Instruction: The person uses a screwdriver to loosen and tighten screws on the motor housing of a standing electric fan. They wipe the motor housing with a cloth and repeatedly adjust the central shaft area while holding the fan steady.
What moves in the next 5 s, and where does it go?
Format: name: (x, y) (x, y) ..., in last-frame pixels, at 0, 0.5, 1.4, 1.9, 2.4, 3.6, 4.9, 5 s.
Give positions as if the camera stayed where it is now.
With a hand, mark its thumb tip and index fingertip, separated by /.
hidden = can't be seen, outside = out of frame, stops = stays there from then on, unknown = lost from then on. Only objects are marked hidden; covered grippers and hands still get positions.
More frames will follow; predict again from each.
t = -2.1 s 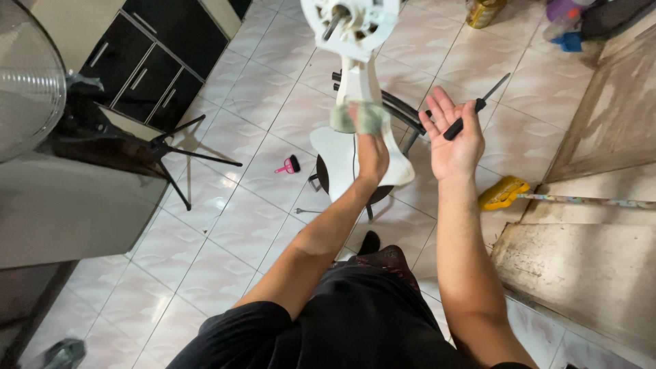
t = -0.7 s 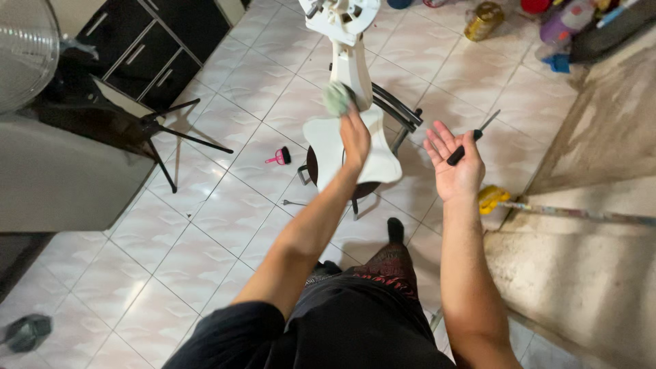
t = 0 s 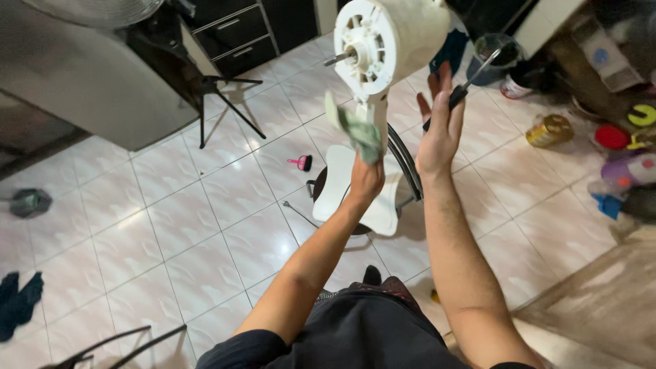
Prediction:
light green cloth: (358, 130) (330, 78) (328, 45) (361, 89) (356, 14) (368, 45) (329, 31) (409, 4)
black-handled screwdriver: (460, 92) (463, 86) (430, 59) (444, 46) (442, 36) (445, 33) (447, 17) (462, 12)
left hand: (378, 155)/(377, 137) (349, 106)/(353, 97) (348, 82)/(348, 74) (387, 105)/(380, 89) (355, 32)/(344, 43) (345, 48)/(337, 50) (365, 61)/(361, 30) (402, 51)/(409, 11)
right hand: (445, 96)/(448, 70) (452, 88)/(449, 69) (416, 68)/(425, 27) (428, 56)/(429, 13) (427, 47)/(431, 11) (427, 46)/(428, 15) (431, 34)/outside (444, 26)/outside

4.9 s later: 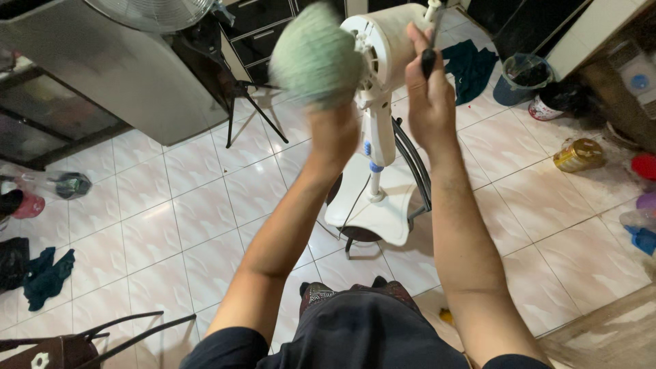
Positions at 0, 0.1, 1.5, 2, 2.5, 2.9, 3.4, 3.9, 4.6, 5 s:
light green cloth: (317, 59) (397, 38) (332, 92) (381, 122) (312, 102) (351, 106) (355, 104) (349, 92) (370, 100) (388, 115)
black-handled screwdriver: (429, 53) (445, 50) (424, 46) (421, 46) (420, 42) (414, 44) (418, 43) (415, 45) (414, 46) (421, 48)
left hand: (351, 89)/(347, 60) (390, 82)/(396, 45) (341, 102)/(348, 104) (381, 149)/(390, 131) (311, 131)/(309, 115) (361, 122)/(365, 113) (352, 108)/(358, 101) (370, 92)/(366, 84) (372, 125)/(383, 103) (368, 138)/(370, 128)
right hand: (413, 68)/(414, 34) (426, 62)/(420, 31) (412, 59)/(408, 26) (407, 59)/(410, 25) (407, 56)/(409, 21) (402, 58)/(408, 25) (406, 53)/(405, 38) (406, 55)/(406, 33) (401, 55)/(407, 29) (407, 55)/(412, 32)

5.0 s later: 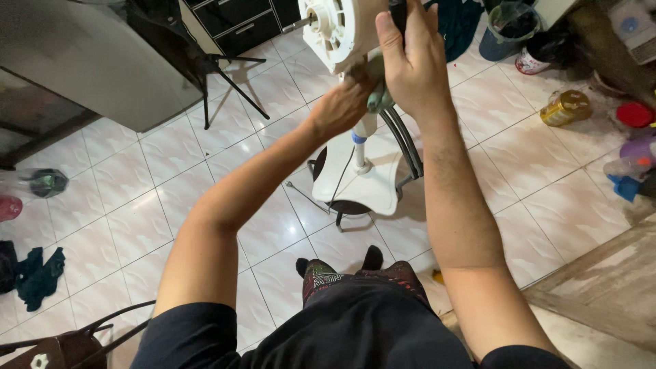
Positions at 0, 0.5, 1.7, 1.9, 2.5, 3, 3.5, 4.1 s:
light green cloth: (375, 86) (381, 94) (344, 87) (342, 142) (331, 188) (357, 183) stops
black-handled screwdriver: (398, 10) (400, 9) (441, 10) (439, 23) (363, 184) (382, 182) (348, 211) outside
left hand: (355, 113)/(356, 102) (357, 118)/(372, 98) (350, 92)/(356, 85) (348, 148)/(347, 150) (331, 196)/(329, 182) (283, 210)/(296, 204) (260, 271)/(273, 258) outside
right hand: (382, 20)/outside (386, 22)/outside (419, 31)/outside (418, 39)/outside (357, 186)/(352, 180) (369, 181)/(372, 182) (338, 206)/(339, 209) outside

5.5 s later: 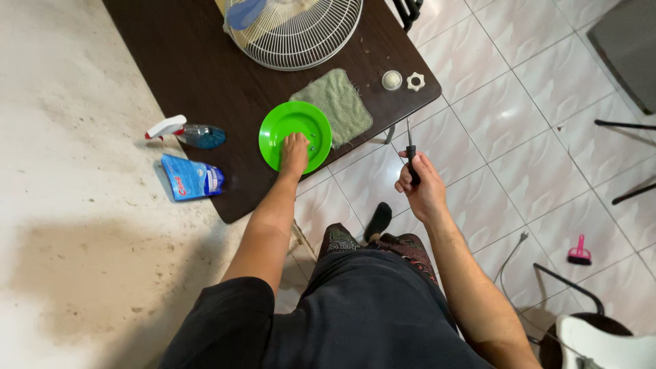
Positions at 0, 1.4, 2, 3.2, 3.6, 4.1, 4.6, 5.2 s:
black-handled screwdriver: (411, 152) outside outside outside outside outside outside outside
left hand: (309, 139)/(305, 137) outside outside outside outside outside outside outside
right hand: (418, 156)/(401, 155) outside outside unknown

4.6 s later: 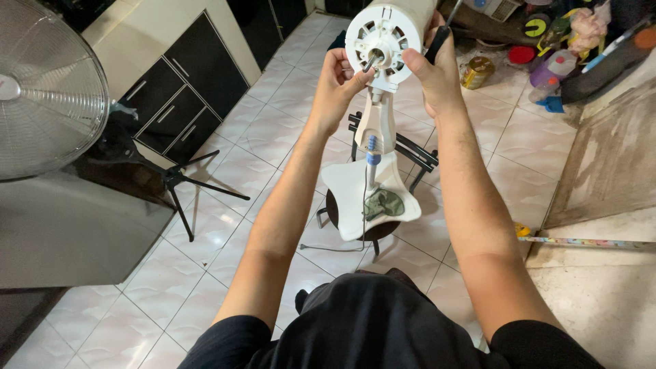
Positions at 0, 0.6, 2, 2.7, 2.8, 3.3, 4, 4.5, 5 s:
black-handled screwdriver: (444, 32) (482, 81) (387, 98) (387, 91) (377, 89) (377, 92) (378, 99) (384, 99) (387, 106)
left hand: (370, 73)/(356, 56) (383, 69)/(372, 19) (384, 64)/(378, 20) (384, 64)/(376, 19) (385, 63)/(377, 19) (388, 66)/(385, 23) (394, 68)/(397, 37) (395, 74)/(397, 37) (397, 79)/(400, 40)
right hand: (406, 57)/(425, 7) (461, 74)/(491, 54) (378, 120)/(399, 98) (388, 97)/(393, 117) (368, 98)/(386, 97) (361, 106)/(377, 109) (367, 118)/(391, 97) (372, 109)/(391, 110) (379, 122)/(401, 109)

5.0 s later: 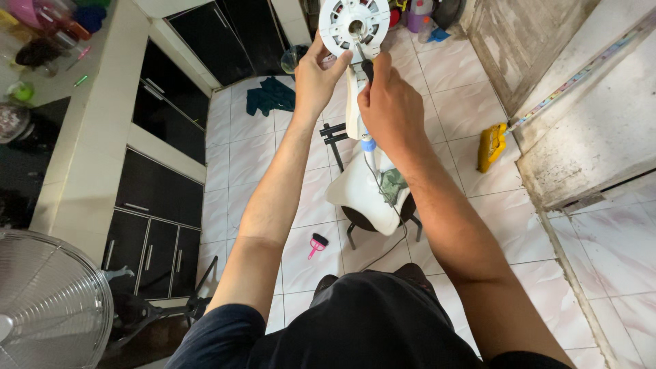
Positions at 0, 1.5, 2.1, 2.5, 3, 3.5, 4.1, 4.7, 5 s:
black-handled screwdriver: (366, 66) (364, 49) (345, 45) (352, 48) (352, 56) (355, 61) (348, 58) (376, 74) (367, 79)
left hand: (350, 53)/(334, 23) (347, 43)/(319, 6) (347, 44)/(320, 8) (350, 46)/(318, 7) (354, 51)/(320, 6) (362, 56)/(332, 7) (355, 56)/(322, 7) (356, 61)/(319, 1) (353, 64)/outside
right hand: (366, 84)/(378, 59) (368, 65)/(383, 74) (346, 54)/(350, 53) (360, 67)/(358, 53) (354, 71)/(367, 61) (355, 80)/(363, 71) (346, 73)/(355, 59) (371, 81)/(386, 89) (364, 98)/(381, 86)

